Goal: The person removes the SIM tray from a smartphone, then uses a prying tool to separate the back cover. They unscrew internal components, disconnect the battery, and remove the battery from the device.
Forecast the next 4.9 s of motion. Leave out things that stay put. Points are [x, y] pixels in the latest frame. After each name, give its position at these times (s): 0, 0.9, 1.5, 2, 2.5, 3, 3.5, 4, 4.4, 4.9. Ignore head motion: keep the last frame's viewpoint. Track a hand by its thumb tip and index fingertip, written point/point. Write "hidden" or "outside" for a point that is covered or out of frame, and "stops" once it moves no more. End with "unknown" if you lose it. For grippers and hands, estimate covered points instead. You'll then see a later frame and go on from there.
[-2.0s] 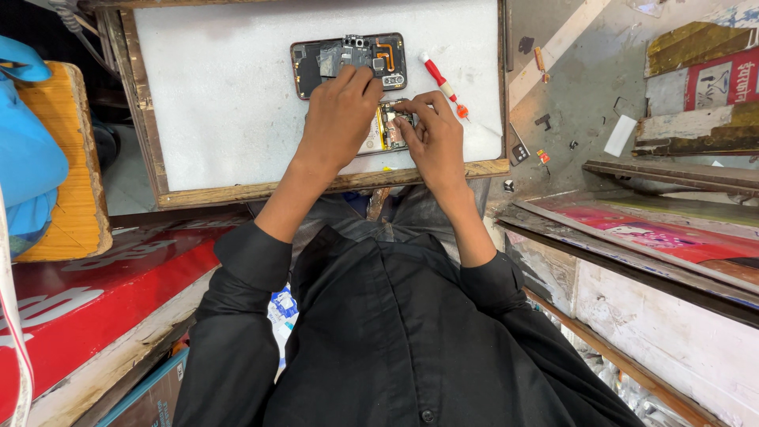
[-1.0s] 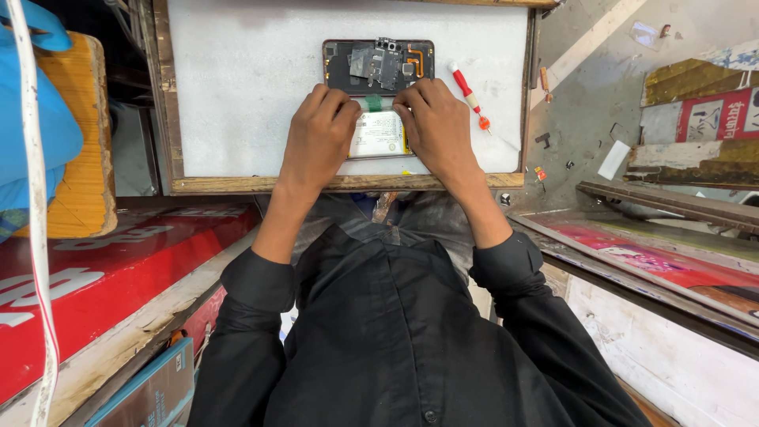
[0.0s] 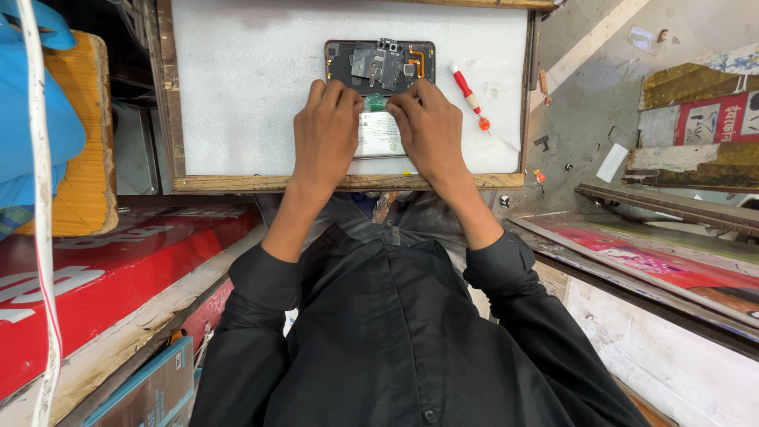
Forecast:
left hand: [360, 106]/[356, 106] [359, 106]/[358, 103] [359, 107]/[360, 105] [357, 106]/[358, 104] [353, 111]/[356, 98] [362, 111]/[359, 105] [362, 105]/[361, 102] [360, 104]/[362, 99] [370, 119]/[370, 140] [374, 124]/[374, 128]
right hand: [389, 106]/[393, 103] [391, 106]/[390, 101] [378, 106]/[381, 96] [384, 119]/[378, 113] [382, 120]/[382, 116] [380, 129]/[377, 122] [385, 131]/[378, 120] [384, 126]/[380, 117] [386, 129]/[383, 116] [407, 115]/[408, 91]

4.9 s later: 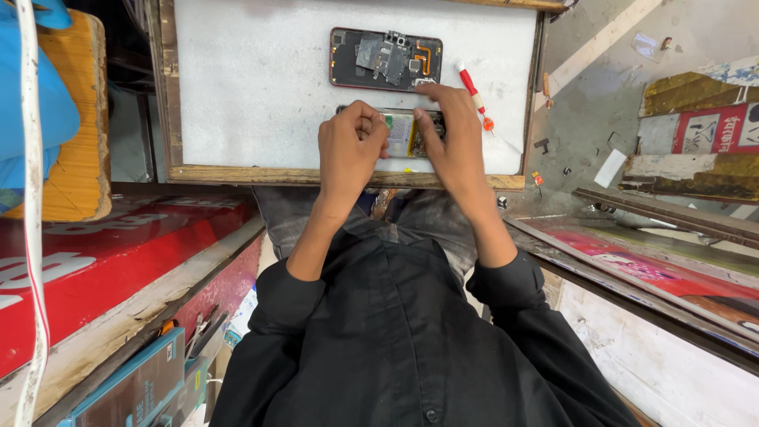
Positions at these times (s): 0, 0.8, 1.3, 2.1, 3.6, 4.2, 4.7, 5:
opened smartphone body: [395, 132] [385, 110] [387, 116] [392, 128] [392, 126] [394, 126] [391, 128] [388, 133]
white battery with green tab: [397, 132] [382, 82] [390, 99] [400, 114] [400, 125] [401, 125] [398, 128] [396, 132]
left hand: [383, 122]/[383, 127] [402, 115]/[392, 110] [396, 120]/[389, 118] [396, 125]/[398, 119] [390, 165]/[388, 150] stops
right hand: [417, 115]/[419, 91] [410, 127]/[411, 88] [395, 137]/[409, 85] [413, 129]/[420, 105] [402, 152]/[426, 121] [426, 141]/[417, 130] [416, 150]/[416, 130] [414, 151]/[417, 132]

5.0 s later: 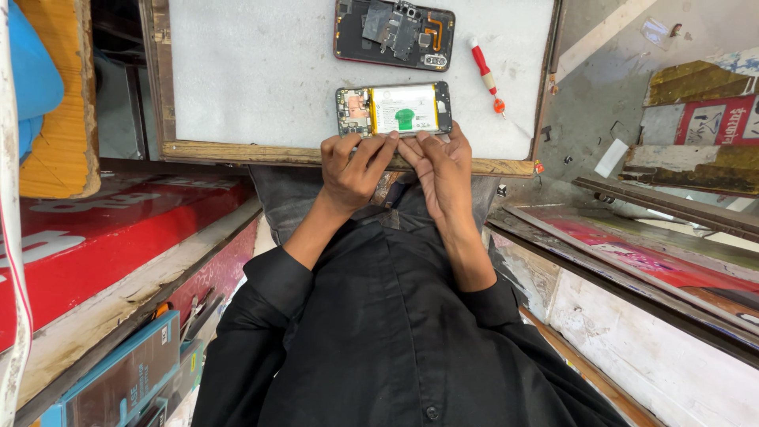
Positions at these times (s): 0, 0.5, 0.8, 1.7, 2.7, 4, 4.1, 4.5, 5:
opened smartphone body: [394, 110] [390, 110] [401, 105] [407, 91] [406, 110] [421, 107] [419, 108] stops
white battery with green tab: [404, 109] [401, 108] [412, 102] [416, 84] [423, 87] [385, 67] [379, 75] [370, 84] [364, 93]
left hand: [391, 149]/[393, 132] [390, 150]/[391, 136] [391, 128]/[395, 102] [396, 121]/[397, 110] [425, 121]/[404, 129] [383, 77]/[365, 44] [384, 80]/[373, 45] [380, 79]/[381, 66] [374, 85]/[376, 74]
right hand: [420, 131]/[424, 111] [408, 131]/[421, 111] [409, 134]/[430, 104] [412, 115]/[428, 86] [425, 111]/[439, 75] [451, 88]/[449, 66] [439, 87]/[442, 67] [415, 90]/[427, 74] [412, 93]/[422, 76]

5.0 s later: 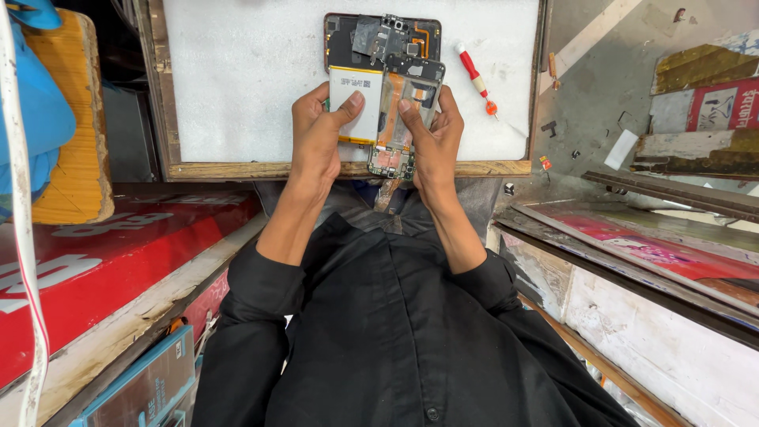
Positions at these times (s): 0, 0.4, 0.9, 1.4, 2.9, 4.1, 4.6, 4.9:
opened smartphone body: [407, 119] [403, 124] [401, 138] [417, 136] [374, 117] stops
white battery with green tab: [355, 104] [355, 107] [368, 118] [319, 102] [265, 44] stops
clear plastic adhesive film: [407, 111] [403, 117] [399, 132] [416, 127] [368, 122] stops
left hand: [364, 96]/[366, 85] [363, 94]/[357, 69] [376, 121]/[379, 76] [306, 95]/[320, 62] [366, 116]/[387, 59] [357, 91]/[360, 84] [349, 100]/[345, 85] [363, 97]/[359, 85]
right hand: [401, 102]/[411, 84] [399, 108]/[409, 84] [394, 113]/[405, 88] [415, 106]/[424, 79] [420, 102]/[420, 78] [423, 114]/[423, 105] [414, 121]/[433, 97] [404, 126]/[421, 85]

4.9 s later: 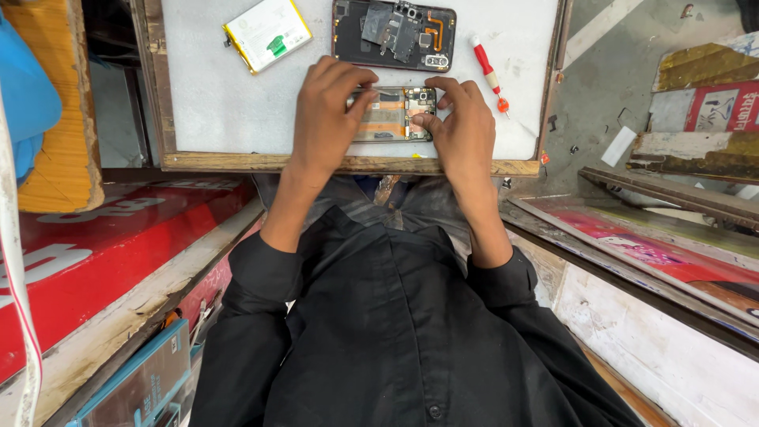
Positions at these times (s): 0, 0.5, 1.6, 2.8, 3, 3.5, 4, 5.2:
clear plastic adhesive film: [381, 115] [381, 115] [387, 117] [338, 113] [334, 119] [259, 84] [213, 50] [221, 98]
left hand: [372, 92]/[370, 80] [379, 86]/[382, 75] [368, 126]/[384, 112] [341, 93]/[338, 98] [323, 87]/[320, 92] [236, 49]/[241, 34] [183, 29]/[176, 11] [406, 106]/[407, 100]
right hand: [413, 122]/[433, 81] [412, 119]/[428, 85] [411, 115]/[420, 81] [411, 126]/[418, 85] [411, 127]/[417, 84] [411, 127]/[416, 85] [413, 128]/[417, 85] [420, 125]/[428, 83]

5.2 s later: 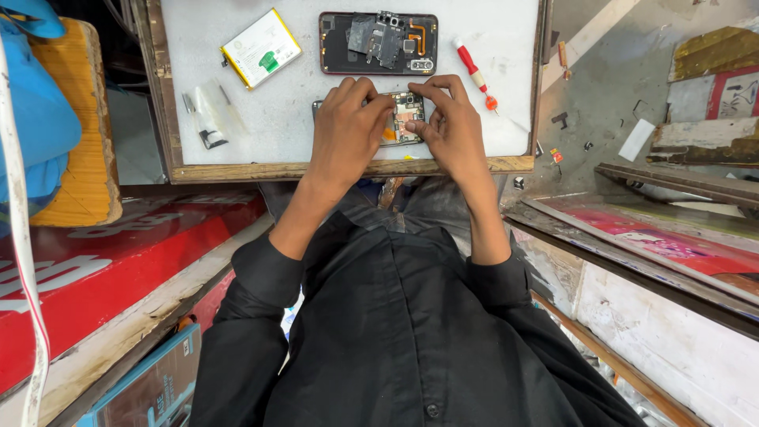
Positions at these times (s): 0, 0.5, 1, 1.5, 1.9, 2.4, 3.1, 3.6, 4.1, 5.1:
opened smartphone body: [377, 120] [370, 123] [371, 124] [373, 123] [372, 123] [375, 123] [371, 126] [371, 126] [370, 129] [419, 105]
left hand: [390, 112]/[390, 106] [386, 112]/[392, 102] [390, 113]/[394, 106] [391, 109]/[395, 104] [388, 109]/[393, 103] [375, 116]/[402, 101] [320, 104]/[321, 88] [341, 161]/[344, 126] [340, 163]/[339, 128] [405, 169]/[382, 121]
right hand: [407, 129]/[411, 88] [407, 128]/[411, 87] [407, 128]/[412, 88] [408, 127]/[413, 88] [409, 128]/[413, 89] [408, 128]/[412, 88] [409, 132]/[412, 94] [405, 158]/[406, 93] [408, 152]/[405, 92] [457, 80]/[447, 27]

